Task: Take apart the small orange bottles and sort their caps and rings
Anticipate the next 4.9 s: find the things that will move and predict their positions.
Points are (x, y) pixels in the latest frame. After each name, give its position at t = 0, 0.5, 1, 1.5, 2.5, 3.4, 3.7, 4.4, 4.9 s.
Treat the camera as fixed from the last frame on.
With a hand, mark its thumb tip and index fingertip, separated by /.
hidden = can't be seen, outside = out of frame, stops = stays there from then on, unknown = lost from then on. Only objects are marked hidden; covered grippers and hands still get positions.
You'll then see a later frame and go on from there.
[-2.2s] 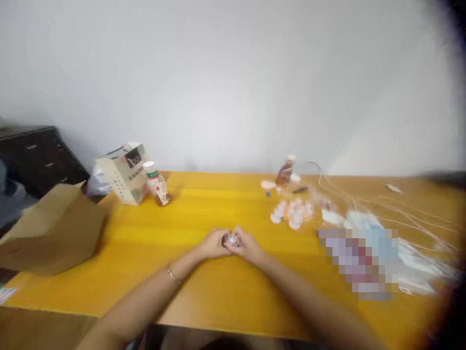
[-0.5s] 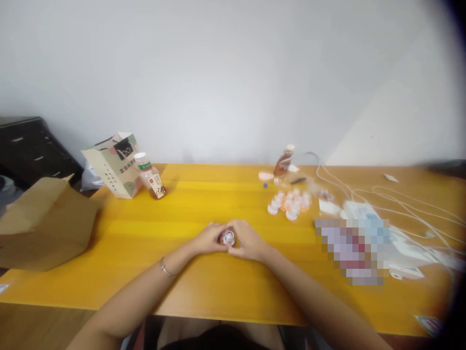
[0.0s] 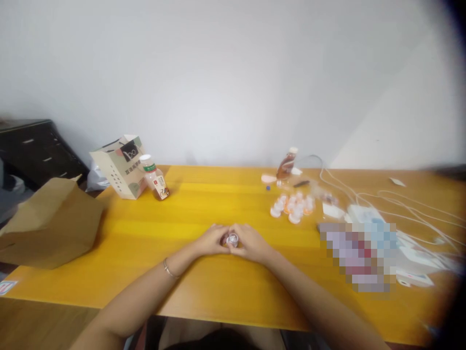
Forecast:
small clear plastic cap: (232, 239) (232, 239) (232, 240) (232, 240) (233, 238) (246, 191) stops
left hand: (233, 249)/(232, 240) (234, 250)/(233, 239) (233, 248)/(231, 240) (232, 246)/(232, 239) (234, 247)/(233, 240) (236, 251)/(232, 239) (236, 251)/(232, 239) (238, 254)/(228, 243) (238, 257)/(230, 243)
right hand: (230, 244)/(230, 238) (228, 247)/(230, 237) (233, 245)/(231, 238) (230, 244)/(231, 238) (229, 240)/(231, 237) (244, 191)/(248, 193) (244, 200)/(247, 200) (235, 246)/(233, 246) (236, 233)/(238, 233)

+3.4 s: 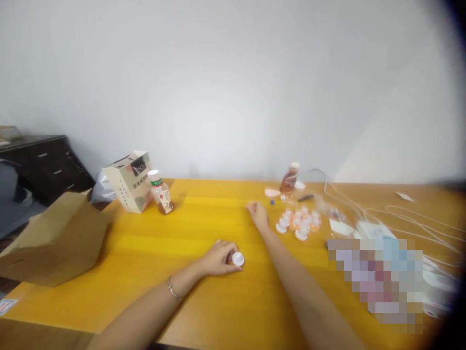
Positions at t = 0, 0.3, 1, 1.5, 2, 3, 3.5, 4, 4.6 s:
left hand: (242, 270)/(237, 257) (242, 271)/(237, 257) (244, 274)/(233, 262) (244, 277)/(235, 261) (235, 247)/(234, 240) (240, 248)/(243, 240) (239, 249)/(243, 244) (239, 252)/(243, 249) (237, 251)/(239, 246)
right hand: (247, 205)/(251, 207) (249, 215)/(251, 214) (241, 265)/(238, 265) (241, 250)/(243, 250) (244, 245)/(243, 249) (240, 242)/(237, 245) (241, 245)/(237, 247) (240, 247)/(237, 250) (239, 245)/(240, 245)

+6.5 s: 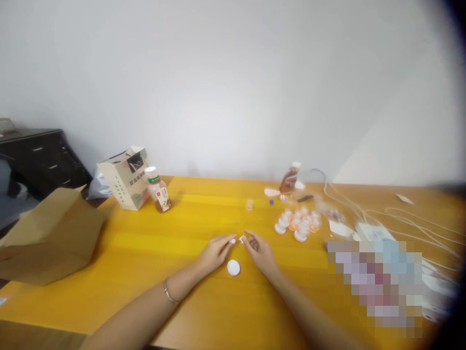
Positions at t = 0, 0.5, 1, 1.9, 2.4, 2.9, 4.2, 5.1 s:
small white plastic clip: hidden hidden hidden (233, 245) (234, 245) (239, 243) (261, 236) (261, 236)
pile of small orange bottles with white caps: (298, 223) (298, 223) (298, 223) (298, 223) (298, 223) (298, 223) (298, 223) (310, 226)
left hand: (232, 245)/(238, 236) (232, 245)/(236, 245) (232, 247)/(237, 252) (231, 243)/(234, 249) (231, 243)/(236, 246) (234, 247)/(239, 248) (234, 282)/(238, 265) (234, 281)/(238, 264)
right hand: (244, 240)/(242, 234) (239, 251)/(235, 247) (240, 248)/(234, 248) (243, 242)/(241, 244) (244, 242)/(242, 236) (243, 246)/(237, 241) (266, 226)/(265, 218) unknown

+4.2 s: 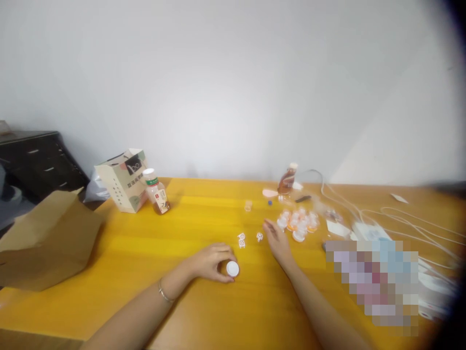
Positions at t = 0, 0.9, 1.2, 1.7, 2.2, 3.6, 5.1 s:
round white cap: (232, 268) (232, 268) (232, 268) (232, 268) (232, 267) (242, 219) (243, 219)
small white plastic clip: (259, 236) (259, 236) (259, 237) (272, 235) stops
pile of small orange bottles with white caps: (298, 223) (308, 226) stops
left hand: (233, 284)/(237, 266) (233, 283)/(237, 265) (233, 283)/(237, 265) (233, 283)/(237, 265) (233, 281)/(237, 264) (234, 273)/(235, 257) (232, 264)/(228, 262)

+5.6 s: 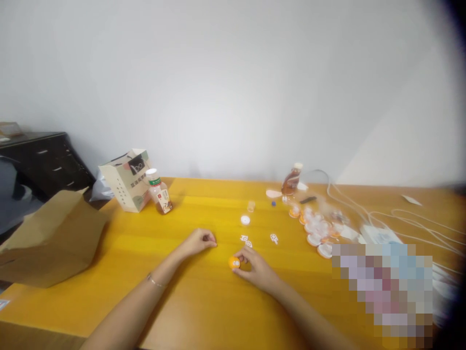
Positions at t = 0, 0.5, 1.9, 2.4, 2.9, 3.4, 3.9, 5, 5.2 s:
tiny white plastic insert: (236, 263) (236, 263) (229, 251) (215, 248) stops
left hand: (217, 244)/(214, 245) (230, 255)/(229, 251) (228, 251)/(228, 251) (215, 245)/(210, 245) (228, 259)/(229, 255) (233, 263)/(233, 262) (232, 264)/(234, 262) (207, 232)/(205, 234) (208, 232)/(206, 234)

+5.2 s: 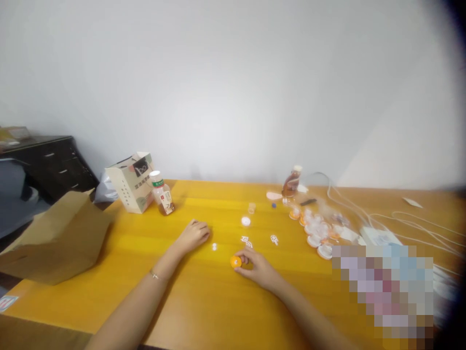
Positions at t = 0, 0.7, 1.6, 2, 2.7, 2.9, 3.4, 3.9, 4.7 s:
round orange base: (236, 262) (236, 262) (240, 256) (214, 223) (218, 221) stops
small white ring: hidden hidden hidden (236, 262) (236, 262) (236, 262) (236, 262) (236, 262) (210, 226)
left hand: (209, 232)/(207, 235) (208, 232)/(209, 234) (232, 262)/(236, 261) (212, 230)/(213, 230) (213, 226)/(216, 226) (210, 238)/(213, 237) (206, 238)/(207, 240) (231, 260)/(236, 252) (211, 228)/(215, 227)
right hand: (237, 267)/(235, 261) (238, 266)/(236, 261) (239, 262)/(237, 254) (243, 253)/(240, 239) (245, 253)/(240, 244) (245, 253)/(240, 245) (243, 256)/(239, 251) (246, 253)/(241, 247) (247, 251)/(242, 246)

